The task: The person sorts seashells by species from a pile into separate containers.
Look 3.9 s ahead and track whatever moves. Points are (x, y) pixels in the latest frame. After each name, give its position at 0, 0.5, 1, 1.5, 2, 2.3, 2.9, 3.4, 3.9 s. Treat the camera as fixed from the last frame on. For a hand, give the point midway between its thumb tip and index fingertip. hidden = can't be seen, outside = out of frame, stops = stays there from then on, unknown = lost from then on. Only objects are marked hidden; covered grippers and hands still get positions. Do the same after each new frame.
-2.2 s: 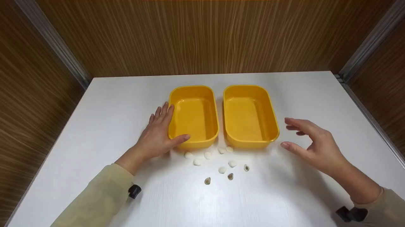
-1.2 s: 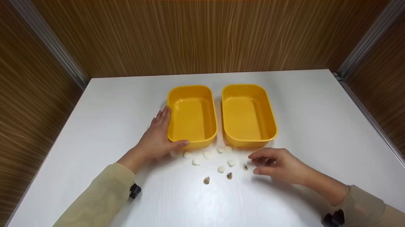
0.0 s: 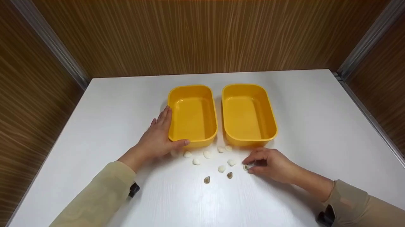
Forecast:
small brown and white seashell: (246, 167) (246, 169) (246, 171) (247, 171) (247, 171) (248, 171) (250, 170) (236, 148) hidden
right hand: (248, 167) (249, 167) (251, 169) (252, 168) (252, 169) (253, 169) (255, 169) (238, 148) unknown

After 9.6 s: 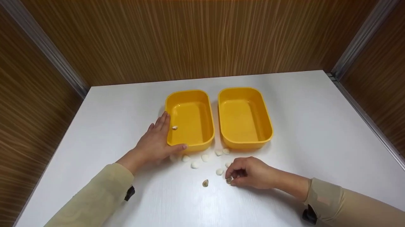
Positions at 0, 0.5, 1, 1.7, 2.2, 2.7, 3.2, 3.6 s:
small brown seashell: (228, 180) (229, 182) (230, 185) (231, 189) (227, 183) (222, 161) (206, 122) (196, 112)
right hand: (232, 179) (233, 181) (235, 183) (236, 188) (232, 181) (226, 161) (210, 122) (200, 111)

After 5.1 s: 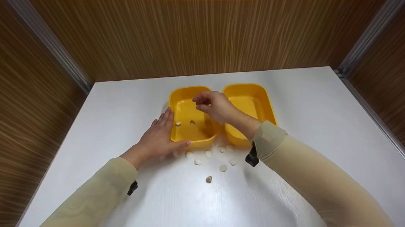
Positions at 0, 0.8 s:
right hand: (199, 104) (217, 138)

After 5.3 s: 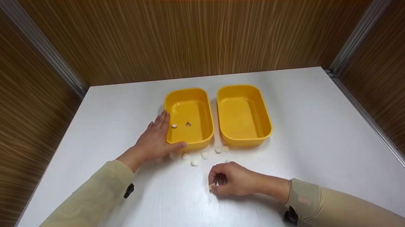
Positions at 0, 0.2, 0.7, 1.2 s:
small brown seashell: (212, 186) (213, 185) (213, 176) (204, 133)
right hand: (217, 186) (217, 185) (216, 175) (207, 133)

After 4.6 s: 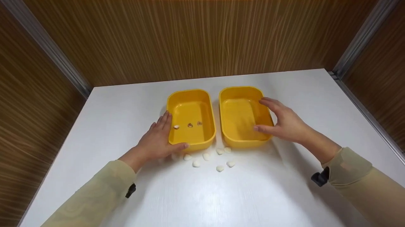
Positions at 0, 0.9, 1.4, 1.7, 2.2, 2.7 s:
right hand: (260, 113) (262, 121) (262, 121) unknown

